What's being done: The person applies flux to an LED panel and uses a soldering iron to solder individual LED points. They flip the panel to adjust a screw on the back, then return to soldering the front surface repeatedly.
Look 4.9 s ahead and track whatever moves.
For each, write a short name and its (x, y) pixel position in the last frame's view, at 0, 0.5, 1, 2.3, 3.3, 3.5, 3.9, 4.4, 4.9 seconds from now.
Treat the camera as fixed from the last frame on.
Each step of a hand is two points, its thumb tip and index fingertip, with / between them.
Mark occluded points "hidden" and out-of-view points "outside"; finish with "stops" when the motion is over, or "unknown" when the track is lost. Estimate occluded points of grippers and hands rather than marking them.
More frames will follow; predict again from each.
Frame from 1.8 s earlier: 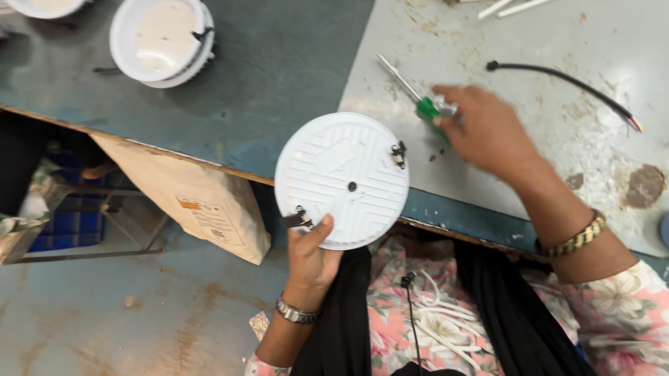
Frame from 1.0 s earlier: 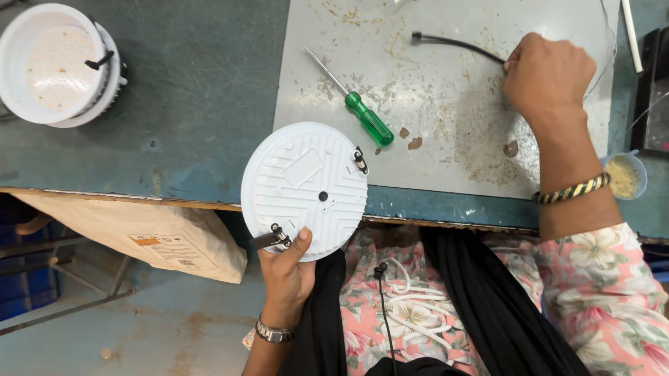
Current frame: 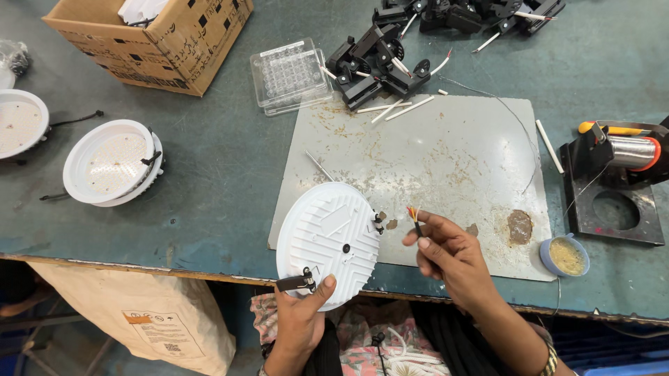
round white LED panel: (328, 245) (337, 211) (345, 204) (358, 207) (365, 204) (362, 202) (368, 210) (379, 241) (407, 232)
short black cable: (419, 230) (439, 223) (415, 214) (413, 227) (413, 227) (411, 231) (417, 240) (407, 278) (473, 301)
left hand: (332, 281)/(320, 250) (341, 256)/(334, 225) (348, 241)/(337, 208) (370, 254)/(368, 240) (378, 256)/(373, 245) (377, 254)/(371, 246) (384, 267)/(378, 256) (399, 303)/(389, 289) (422, 305)/(400, 259)
right hand: (424, 242)/(416, 215) (438, 231)/(433, 222) (417, 218)/(418, 203) (409, 219)/(406, 214) (404, 221)/(407, 215) (401, 225)/(404, 219) (406, 232)/(414, 228) (412, 271)/(418, 265) (446, 224)/(450, 223)

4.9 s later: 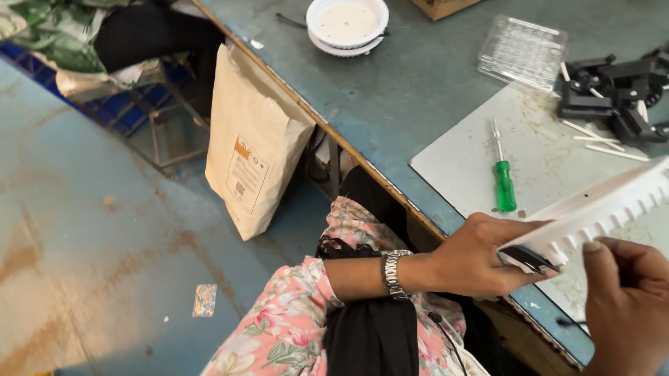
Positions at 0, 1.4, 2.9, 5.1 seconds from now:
round white LED panel: (596, 212) (539, 199) (579, 178) (532, 170)
short black cable: (572, 323) (528, 228) hidden hidden
left hand: (546, 278)/(560, 230) (523, 252)/(519, 236) (559, 234)/(550, 215) (534, 234)/(548, 225)
right hand: (592, 252)/(594, 256) (549, 233)/(555, 229) (574, 223)/(580, 214) (496, 222)/(494, 216)

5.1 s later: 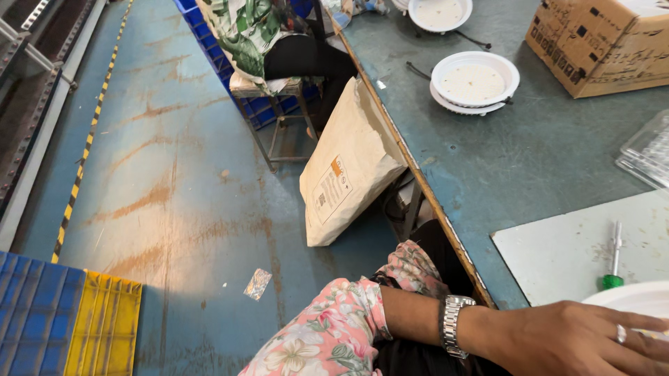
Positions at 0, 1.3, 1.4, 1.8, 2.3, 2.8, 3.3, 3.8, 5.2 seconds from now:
round white LED panel: (636, 308) outside outside outside outside outside outside (650, 368) outside
left hand: outside outside outside (593, 371)/outside (592, 374)/outside outside outside (631, 351)/(628, 341) outside/(572, 375)
right hand: (576, 350)/(576, 342) outside outside outside outside outside outside outside outside

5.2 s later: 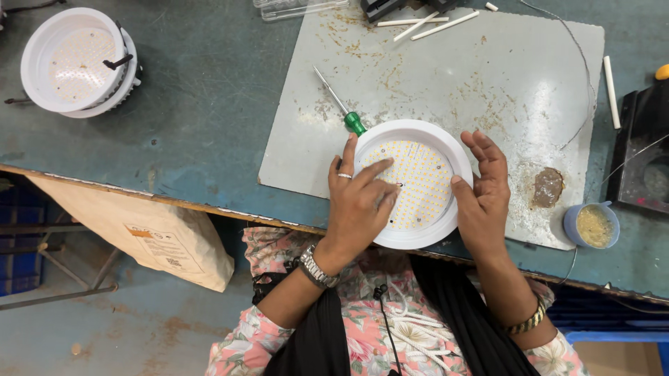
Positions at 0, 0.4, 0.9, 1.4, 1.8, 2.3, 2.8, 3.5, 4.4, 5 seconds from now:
round white LED panel: (409, 184) (419, 193) (420, 192) (412, 191) (423, 189) stops
small blue flux cup: (592, 226) (592, 226) (592, 226) (592, 226) (597, 227) (452, 190) (440, 188) (433, 188) (429, 190) (466, 188)
left hand: (394, 194)/(392, 194) (413, 208)/(417, 204) (420, 202)/(417, 200) (413, 197)/(407, 194) (405, 200)/(411, 192) (412, 195)/(414, 191) (417, 194)/(414, 189) stops
right hand: (454, 181)/(478, 136) (468, 193)/(493, 151) (472, 205)/(496, 167) (577, 246)/(660, 225) (558, 237)/(660, 219) (451, 217)/(494, 172) (443, 212)/(467, 175) (442, 212)/(457, 176) (441, 214)/(454, 179) (467, 211)/(513, 178)

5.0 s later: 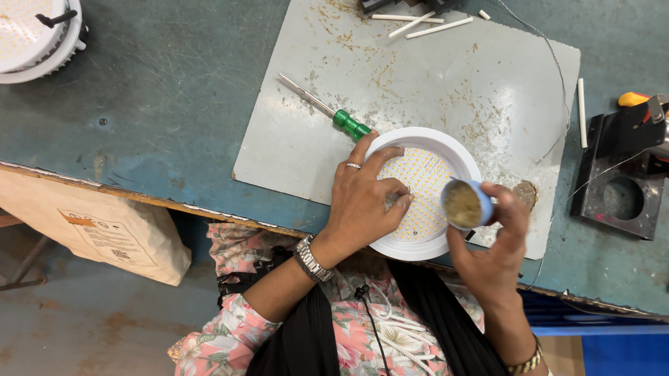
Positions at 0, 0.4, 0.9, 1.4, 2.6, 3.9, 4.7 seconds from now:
small blue flux cup: (465, 204) (555, 217) (583, 230) (570, 222) stops
blue soldering iron: hidden hidden hidden hidden (624, 275) (544, 249) (527, 240)
right hand: (451, 221)/(505, 195) (518, 232)/(607, 229) (538, 242)/(625, 237) (649, 263)/(654, 253) (632, 281)/(626, 276) (513, 225)/(522, 227) (495, 220)/(500, 216)

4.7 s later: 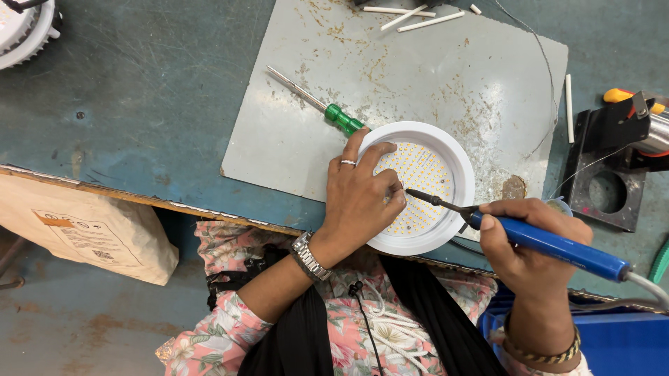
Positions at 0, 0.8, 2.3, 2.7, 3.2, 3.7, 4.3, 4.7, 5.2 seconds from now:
round white LED panel: (409, 188) (408, 189) (408, 189) (408, 189) (408, 188) (408, 189) (409, 191) (412, 207) (390, 195)
short black cable: (468, 249) (468, 249) (468, 249) (468, 249) (468, 249) (468, 249) (468, 249) (511, 257) (466, 148)
blue soldering iron: (517, 231) (520, 226) (514, 214) (529, 207) (522, 206) (557, 213) (500, 236) (494, 232) (481, 245)
left hand: (396, 190)/(391, 191) (396, 192)/(391, 193) (397, 193)/(392, 193) (396, 191)/(391, 191) (396, 192)/(391, 191) (396, 192)/(391, 192) (369, 176)/(373, 145) (396, 155)/(388, 141) (357, 228)/(334, 203)
right hand: (486, 213)/(490, 208) (487, 207)/(491, 201) (483, 199)/(486, 194) (502, 191)/(503, 193) (491, 192)/(493, 190) (535, 196)/(537, 196) (480, 236)/(492, 220) (466, 235)/(485, 222) (434, 252)/(474, 241)

